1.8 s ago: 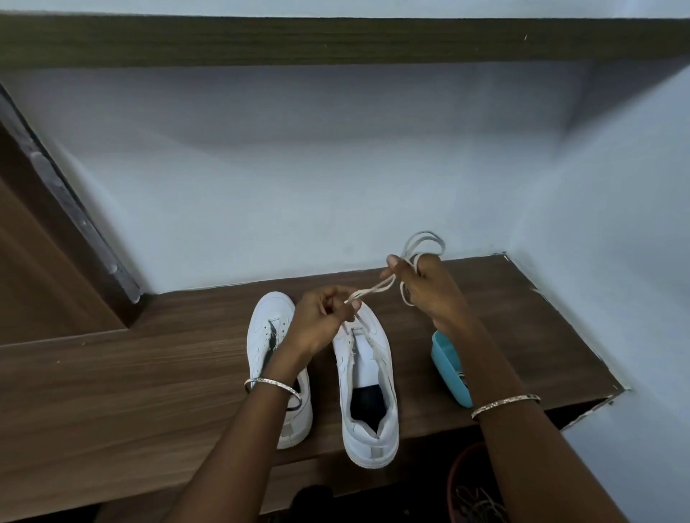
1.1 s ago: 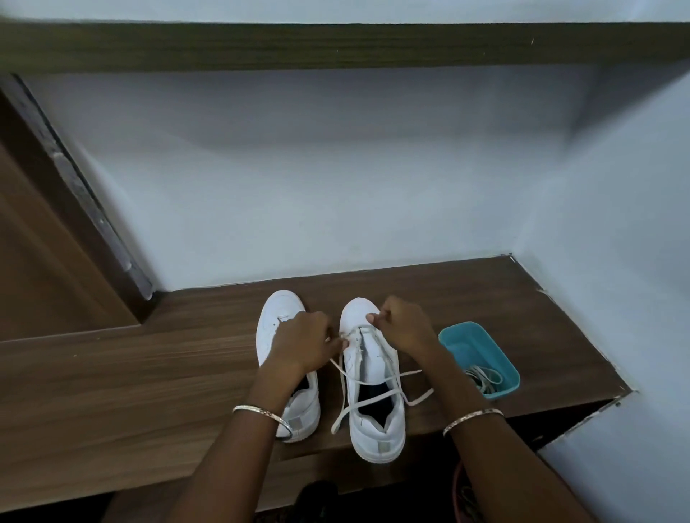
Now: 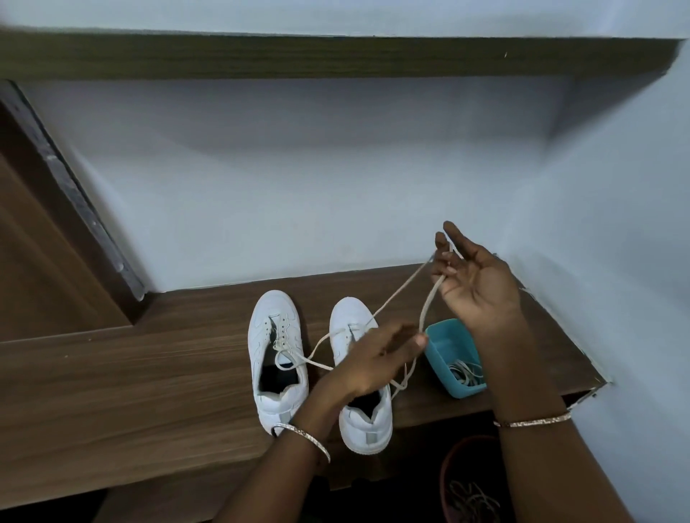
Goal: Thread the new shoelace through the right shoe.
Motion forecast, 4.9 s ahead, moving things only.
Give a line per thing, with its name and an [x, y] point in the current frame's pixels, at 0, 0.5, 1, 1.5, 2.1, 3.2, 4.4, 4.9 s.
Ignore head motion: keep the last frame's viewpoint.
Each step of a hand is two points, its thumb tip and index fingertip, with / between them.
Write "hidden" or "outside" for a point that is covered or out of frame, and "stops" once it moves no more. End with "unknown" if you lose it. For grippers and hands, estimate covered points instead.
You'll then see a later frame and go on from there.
white shoelace: [401, 307] [375, 304] [358, 328] [379, 358] [358, 378] [343, 372] [328, 310] [313, 401]
left hand: [423, 336]/[424, 335] [349, 291]/[363, 302] [340, 267]/[355, 270] [354, 331]/[344, 339] [343, 340]/[341, 338] [325, 333]/[336, 339] [276, 215]/[298, 237] [327, 347]/[337, 357]
right hand: [456, 243]/[437, 227] [437, 283]/[434, 288] [356, 354]/[345, 369] [376, 298]/[378, 299] [354, 339]/[354, 336] [342, 336]/[346, 335] [328, 329]/[326, 336] [325, 400]/[311, 398]

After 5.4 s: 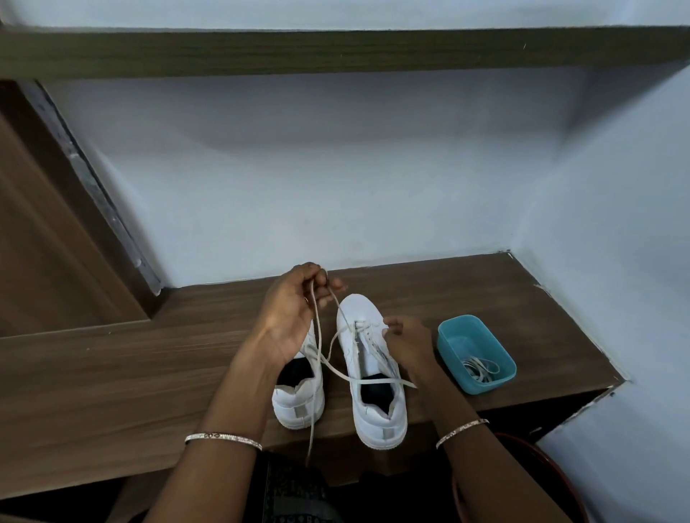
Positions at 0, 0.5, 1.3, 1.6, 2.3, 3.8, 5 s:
white shoelace: [327, 356] [337, 373] [341, 362] [332, 333] [335, 309] [327, 336] [289, 365]
left hand: [318, 270]/[323, 283] [326, 324]/[333, 328] [322, 285]/[327, 291] [312, 221]/[326, 215] [306, 224]/[318, 203] [275, 299]/[271, 306] [366, 326]/[367, 330]
right hand: [388, 332]/[384, 321] [356, 345]/[364, 327] [371, 332]/[374, 330] [371, 333]/[376, 331] [324, 318]/[316, 342] [385, 312]/[380, 315] [378, 332]/[376, 332]

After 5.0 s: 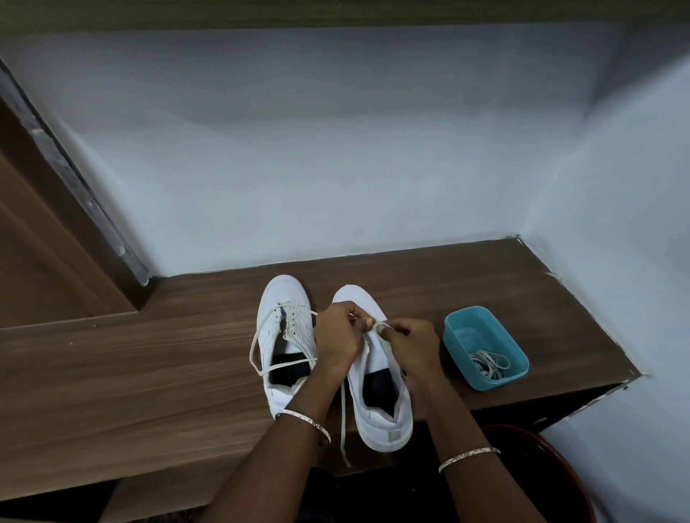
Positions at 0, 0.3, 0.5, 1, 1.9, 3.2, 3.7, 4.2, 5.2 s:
white shoelace: [286, 361] [284, 361] [284, 361] [285, 361] [393, 323] hidden [426, 379] [352, 360] [349, 357]
left hand: [368, 320]/[369, 324] [363, 318]/[359, 320] [364, 317]/[363, 323] [375, 319]/[373, 322] [333, 313]/[334, 334] unknown
right hand: [380, 326]/[379, 325] [378, 330]/[375, 330] [377, 330]/[374, 329] [387, 317]/[376, 327] [484, 296]/[480, 299] unknown

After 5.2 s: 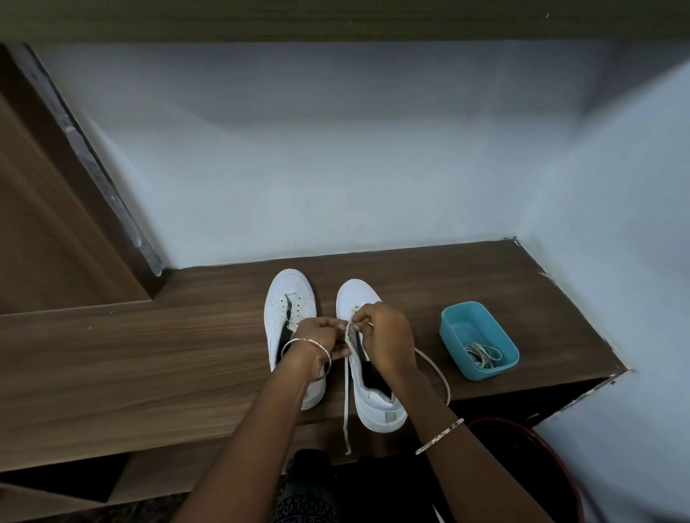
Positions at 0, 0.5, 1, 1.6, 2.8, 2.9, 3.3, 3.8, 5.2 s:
white shoelace: [350, 345] [347, 343] [330, 323] [348, 336] [337, 348] [337, 351] [341, 361] [344, 363] [354, 298]
left hand: [340, 332]/[347, 331] [316, 317]/[321, 320] [221, 242]/[239, 249] [347, 330]/[351, 316] [325, 297]/[319, 316] [334, 318]/[335, 324] [347, 330]/[344, 332] [351, 333]/[343, 344] [366, 238]/[368, 210]
right hand: [364, 323]/[355, 321] [358, 325]/[364, 324] [364, 349]/[369, 360] [361, 346]/[373, 340] [363, 345]/[385, 331] [363, 345]/[385, 331] [363, 344]/[383, 332] [387, 335]/[382, 338] [361, 294]/[357, 292]

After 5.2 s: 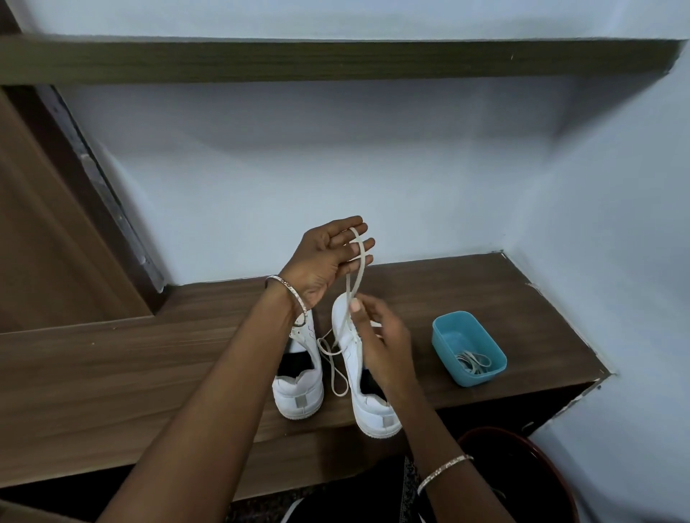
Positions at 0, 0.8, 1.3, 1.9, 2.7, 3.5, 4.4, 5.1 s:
white shoelace: [348, 307] [331, 304] [330, 339] [338, 359] [323, 322] [318, 316] [411, 311] [448, 332]
left hand: [358, 251]/[360, 227] [294, 250]/[292, 254] [351, 280]/[358, 269] [356, 306]/[356, 314] [366, 325]/[367, 327] [375, 329]/[372, 328] [381, 337]/[370, 318] [446, 315]/[462, 312]
right hand: [355, 303]/[352, 302] [403, 292]/[387, 306] [363, 306]/[368, 310] [364, 338]/[372, 323] [382, 329]/[376, 334] [373, 332]/[369, 334] [491, 237]/[497, 235] [420, 337]/[415, 337]

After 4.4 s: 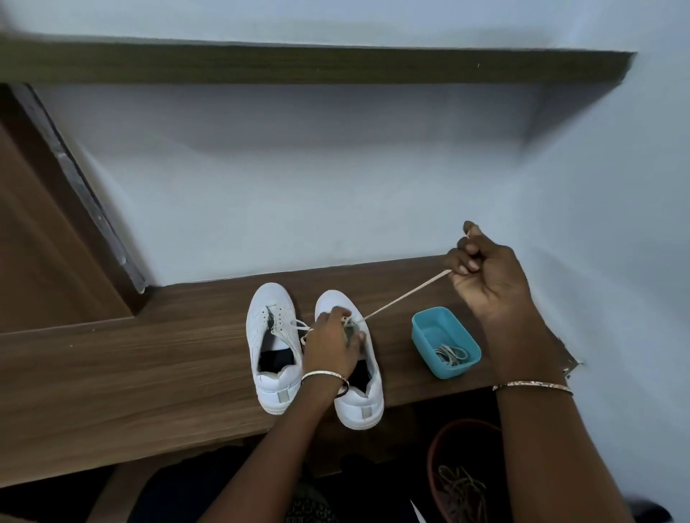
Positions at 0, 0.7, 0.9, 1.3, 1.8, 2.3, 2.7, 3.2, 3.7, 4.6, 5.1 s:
white shoelace: [388, 305] [423, 324] [404, 329] [406, 310] [407, 347] [384, 351] [379, 359] [378, 364] [378, 364] [381, 362] [341, 328]
white sneaker: [354, 360] [343, 359] [343, 359] [370, 361] [368, 361] [354, 354] stops
left hand: [361, 332]/[351, 314] [419, 307]/[435, 304] [390, 336]/[403, 307] [360, 350]/[351, 338] [348, 334]/[344, 346] [344, 330]/[338, 334] [331, 331]/[334, 329] [326, 323]/[329, 326] [317, 326]/[323, 328] [338, 329]/[338, 330] [330, 338]/[335, 335]
right hand: [462, 233]/[466, 231] [398, 330]/[392, 330] [388, 310]/[385, 317] [401, 286]/[386, 289] [417, 332]/[410, 320] [375, 309]/[379, 312] [367, 326]/[364, 320] [360, 327]/[362, 329] [370, 331]/[379, 323] [354, 303]/[358, 323] [352, 328]/[349, 326]

